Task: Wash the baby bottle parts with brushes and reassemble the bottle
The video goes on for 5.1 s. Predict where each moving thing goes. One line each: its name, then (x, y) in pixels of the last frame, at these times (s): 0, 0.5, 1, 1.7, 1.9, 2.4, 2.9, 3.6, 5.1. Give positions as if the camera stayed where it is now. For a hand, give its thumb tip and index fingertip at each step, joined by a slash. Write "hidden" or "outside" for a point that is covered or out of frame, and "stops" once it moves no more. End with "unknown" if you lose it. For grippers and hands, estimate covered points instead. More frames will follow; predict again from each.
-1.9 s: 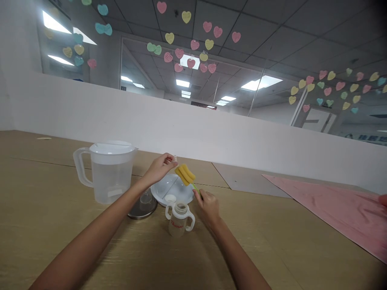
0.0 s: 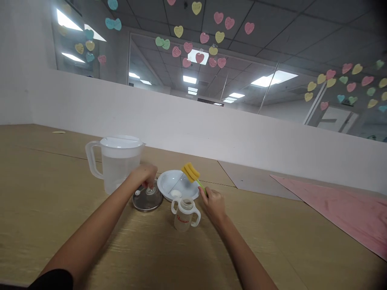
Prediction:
baby bottle with white handles: (184, 214) (184, 214) (184, 214) (184, 214) (184, 214) (184, 214) (184, 214) (184, 214) (171, 166)
clear silicone nipple: (150, 191) (151, 199) stops
white screw collar ring: (176, 193) (176, 193) (181, 181) (188, 162) (186, 161) (188, 167) (168, 172) (150, 202) (150, 202)
right hand: (201, 189)/(205, 196) (201, 188)/(206, 196) (202, 188)/(206, 195) (203, 188)/(207, 195) (201, 188)/(206, 195) (204, 190)/(205, 196) (206, 189)/(207, 195) (205, 189)/(207, 195) (207, 188)/(204, 179)

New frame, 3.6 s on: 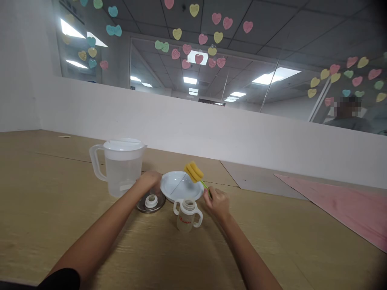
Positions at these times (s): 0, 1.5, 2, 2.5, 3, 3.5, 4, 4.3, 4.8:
yellow sponge brush with green handle: (199, 178) (195, 172) (191, 179) (193, 178) (210, 171) (206, 191) (207, 193) (208, 192) (207, 196)
baby bottle with white handles: (187, 215) (173, 167) (176, 167) (175, 165) (170, 162) (189, 210) (186, 214) stops
thin wire straw brush: (178, 185) (178, 185) (178, 185) (178, 185) (178, 185) (178, 185) (178, 185) (183, 180) (187, 180)
left hand: (159, 195)/(159, 191) (183, 176)/(185, 163) (178, 170)/(184, 164) (179, 167)/(187, 164) (177, 165)/(176, 152) (194, 217)/(204, 189) (192, 216)/(199, 203) (185, 186)/(181, 189) (183, 182)/(186, 183)
right hand: (207, 189)/(209, 196) (209, 188)/(205, 179) (202, 193)/(197, 185) (203, 190)/(199, 185) (217, 188)/(214, 184) (211, 199)/(211, 200) (206, 199)/(209, 204) (206, 195)/(209, 203) (211, 187)/(211, 196)

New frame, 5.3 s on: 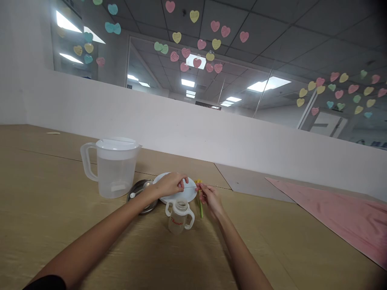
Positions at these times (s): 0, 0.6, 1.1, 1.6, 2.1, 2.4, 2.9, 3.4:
left hand: (181, 189)/(187, 185) (181, 182)/(186, 176) (180, 180)/(186, 175) (179, 181)/(186, 177) stops
right hand: (200, 183)/(196, 185) (204, 182)/(199, 183) (204, 183)/(200, 183) (208, 182)/(204, 183) stops

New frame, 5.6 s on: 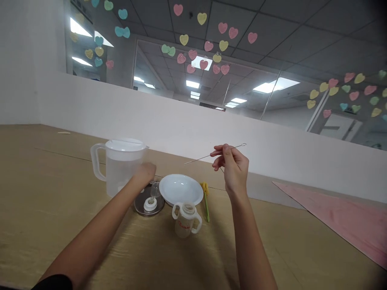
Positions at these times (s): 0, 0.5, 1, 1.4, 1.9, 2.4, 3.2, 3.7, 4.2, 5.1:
thin wire straw brush: (215, 154) (259, 177) (240, 177) (233, 177) (229, 177) (223, 169) (205, 162) (198, 163) (196, 164) (195, 166)
left hand: (152, 176)/(152, 175) (189, 172)/(193, 175) (190, 174)/(193, 177) (192, 174)/(196, 177) (192, 174)/(197, 175) (195, 175)/(193, 182) (195, 176)/(193, 181) (192, 171)/(191, 174) (195, 170)/(194, 173) (195, 171)/(194, 175)
right hand: (227, 144)/(215, 150) (282, 172)/(252, 179) (253, 176)/(233, 181) (241, 176)/(225, 180) (236, 175)/(223, 181) (233, 163)/(220, 170) (211, 153)/(201, 158) (202, 154)/(194, 159) (202, 154)/(206, 145) (210, 154)/(202, 146)

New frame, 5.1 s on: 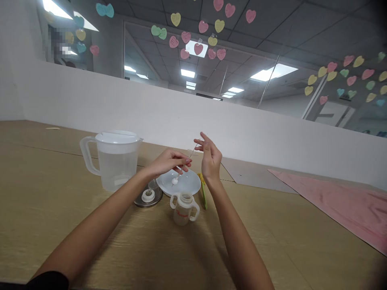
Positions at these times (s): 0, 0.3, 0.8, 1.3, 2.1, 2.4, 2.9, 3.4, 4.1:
thin wire straw brush: (191, 155) (187, 157) (189, 156) (191, 161) (200, 152) (205, 151) (219, 150) (231, 151) (194, 171)
clear straw with disc and white weight: (185, 165) (183, 162) (183, 161) (181, 167) (185, 166) (186, 165) (188, 166) (179, 168) (181, 174)
left hand: (192, 161)/(191, 165) (191, 158)/(190, 162) (189, 157)/(190, 161) (189, 164)/(188, 168) (191, 164)/(190, 169) (192, 163)/(190, 170) (194, 164)/(190, 171) (178, 167)/(178, 170) (182, 173)/(184, 175)
right hand: (206, 142)/(198, 135) (202, 145)/(191, 143) (198, 146)/(190, 148) (197, 160)/(193, 161) (213, 139)/(212, 144) (220, 136)/(220, 141) (237, 134)/(238, 140) (251, 142)/(252, 145) (199, 166)/(201, 164)

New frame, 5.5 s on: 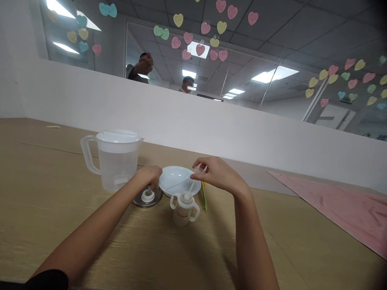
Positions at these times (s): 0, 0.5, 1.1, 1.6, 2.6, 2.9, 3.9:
clear silicone nipple: (148, 192) (158, 174) (185, 155) (184, 157) (208, 171) (200, 182) (188, 191)
white screw collar ring: (148, 197) (157, 177) (186, 161) (186, 163) (205, 177) (196, 187) (187, 199)
clear straw with disc and white weight: (193, 182) (186, 195) (189, 197) (189, 197) (189, 197) (187, 200) hidden
left hand: (153, 191)/(154, 187) (158, 172)/(159, 174) (187, 140)/(184, 154) (185, 140)/(179, 156) (178, 190)/(179, 173) (184, 212)/(181, 188) (186, 212)/(181, 191)
right hand: (192, 176)/(195, 172) (178, 192)/(183, 180) (177, 165)/(180, 158) (176, 169)/(179, 164) (193, 178)/(196, 176) (188, 191)/(196, 180) (193, 195)/(187, 192)

